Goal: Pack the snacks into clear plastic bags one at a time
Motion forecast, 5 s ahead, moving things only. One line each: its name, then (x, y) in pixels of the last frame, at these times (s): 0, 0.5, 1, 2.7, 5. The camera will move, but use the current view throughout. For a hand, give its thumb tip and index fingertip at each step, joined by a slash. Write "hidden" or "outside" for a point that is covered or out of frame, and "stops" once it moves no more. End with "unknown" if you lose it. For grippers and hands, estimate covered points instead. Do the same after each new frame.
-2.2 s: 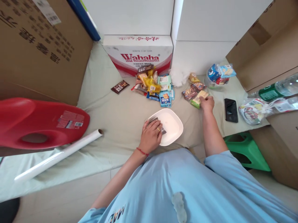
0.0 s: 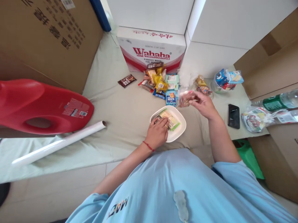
red-brown cookie packet: (187, 98) (178, 115) (167, 132) (170, 133) (170, 133)
red-brown cookie packet: (204, 90) (204, 90) (204, 90) hidden (179, 121)
yellow cake packet: (200, 82) (200, 82) (200, 82) (200, 82) (209, 90)
left hand: (167, 129)/(171, 122) (163, 128)/(169, 121) (160, 127)/(166, 121) (174, 133)/(175, 125) (177, 132)/(182, 126)

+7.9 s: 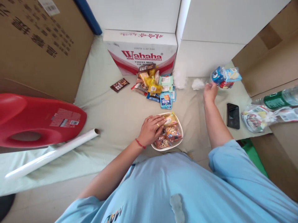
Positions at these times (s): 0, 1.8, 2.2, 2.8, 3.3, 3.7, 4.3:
white square bowl: (167, 131) (167, 131) (167, 131) (210, 100) (209, 85) stops
left hand: (163, 126)/(167, 121) (159, 126)/(168, 116) (169, 120)/(173, 110) (130, 139)/(131, 134) (127, 147)/(126, 141) stops

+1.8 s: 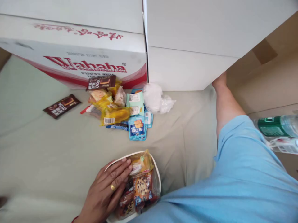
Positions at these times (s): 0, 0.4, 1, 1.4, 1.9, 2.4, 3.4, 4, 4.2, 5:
white square bowl: (134, 186) (134, 186) (198, 124) (197, 104) stops
left hand: (122, 179)/(134, 167) (139, 168)/(143, 154) (70, 207)/(74, 195) (66, 220)/(63, 210) (66, 220)/(64, 211) (61, 222)/(66, 210) (105, 195)/(112, 194) (85, 200)/(97, 196) (71, 199)/(84, 195) (111, 174)/(116, 171)

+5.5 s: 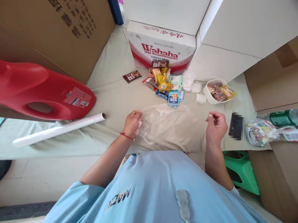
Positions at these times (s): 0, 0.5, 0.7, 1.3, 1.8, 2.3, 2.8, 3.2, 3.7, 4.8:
clear plastic wrap sheet: (165, 124) (158, 120) (161, 122) (170, 120) (159, 125) (159, 125) (163, 127) (164, 120) (165, 114) (156, 119)
yellow snack packet with barcode: (165, 87) (165, 87) (165, 87) (165, 87) (164, 86) (164, 120) (167, 121) (167, 121) (167, 121) (163, 120)
right hand: (206, 115)/(206, 113) (180, 137)/(174, 135) (183, 130)/(178, 125) (196, 121)/(193, 118) (168, 91)/(168, 83) (170, 123)/(164, 115) (183, 142)/(180, 141) (185, 120)/(183, 121) (174, 104)/(171, 101) (164, 128)/(157, 125)

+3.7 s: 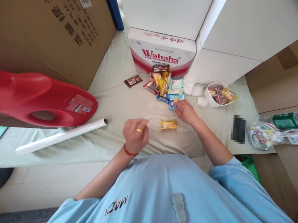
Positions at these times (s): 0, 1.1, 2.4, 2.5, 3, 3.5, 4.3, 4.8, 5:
clear plastic wrap sheet: (168, 120) (160, 126) (177, 129) (177, 131) (166, 124) (165, 123) (181, 119) (213, 93) (221, 86)
yellow snack packet with barcode: (169, 125) (165, 125) (169, 124) (169, 125) (167, 122) (167, 121) (181, 119) (212, 94) (221, 86)
left hand: (144, 124)/(148, 119) (145, 119)/(146, 116) (168, 135)/(175, 125) (167, 135)/(175, 125) (165, 141)/(171, 126) (156, 133)/(158, 126) (166, 130)/(166, 127) (137, 142)/(138, 139) (137, 143)/(139, 140)
right hand: (176, 109)/(173, 105) (166, 133)/(160, 129) (182, 127)/(185, 124) (181, 129)/(183, 131) (170, 119)/(170, 121) (161, 129)/(163, 119) (190, 116)/(189, 113) unknown

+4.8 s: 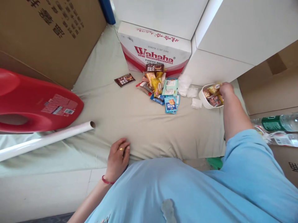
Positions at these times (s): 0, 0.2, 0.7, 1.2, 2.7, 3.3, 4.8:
clear plastic wrap sheet: (206, 96) (215, 89) stops
yellow snack packet with barcode: (206, 96) (215, 89) stops
clear plastic wrap sheet: (197, 103) (197, 103) (195, 104) (169, 136) (165, 143) (167, 141) (160, 140)
left hand: (128, 147)/(130, 144) (129, 147)/(131, 144) (129, 148)/(132, 146) (155, 145)/(155, 140) (158, 147)/(154, 147) (161, 151)/(161, 151) (139, 134)/(134, 135)

